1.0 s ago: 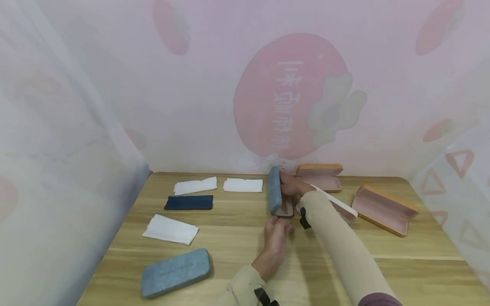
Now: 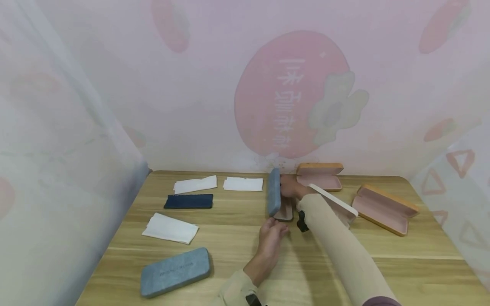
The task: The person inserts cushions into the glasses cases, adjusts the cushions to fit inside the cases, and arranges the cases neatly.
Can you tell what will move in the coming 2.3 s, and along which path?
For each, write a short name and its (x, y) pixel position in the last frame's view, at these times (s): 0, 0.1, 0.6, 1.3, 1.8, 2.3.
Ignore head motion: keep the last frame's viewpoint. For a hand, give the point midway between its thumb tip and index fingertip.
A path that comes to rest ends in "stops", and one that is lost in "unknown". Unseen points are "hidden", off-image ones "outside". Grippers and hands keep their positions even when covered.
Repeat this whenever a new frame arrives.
blue-gray glasses case: hidden (279, 197) (276, 201) (267, 207) (262, 208) (258, 210)

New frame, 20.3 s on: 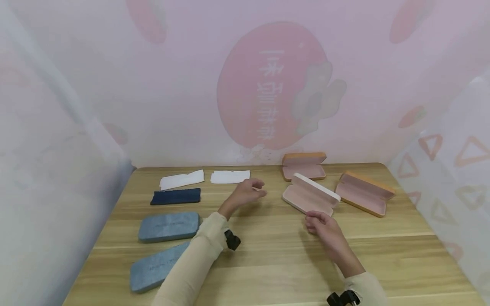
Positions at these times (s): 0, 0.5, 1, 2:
white glasses case with pink lining: (311, 196) (311, 196) (312, 198) (306, 206)
left hand: (256, 188) (275, 186) (284, 186) (278, 200)
right hand: (298, 215) (321, 212) (321, 209) (316, 212)

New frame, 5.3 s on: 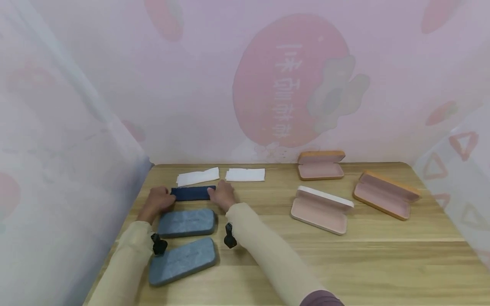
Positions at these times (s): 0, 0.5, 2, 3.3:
navy folded cloth: (192, 194) (192, 193) (196, 194) (233, 201)
left hand: (161, 197) (165, 197) (167, 191) (203, 195)
right hand: (205, 186) (205, 188) (207, 189) (244, 193)

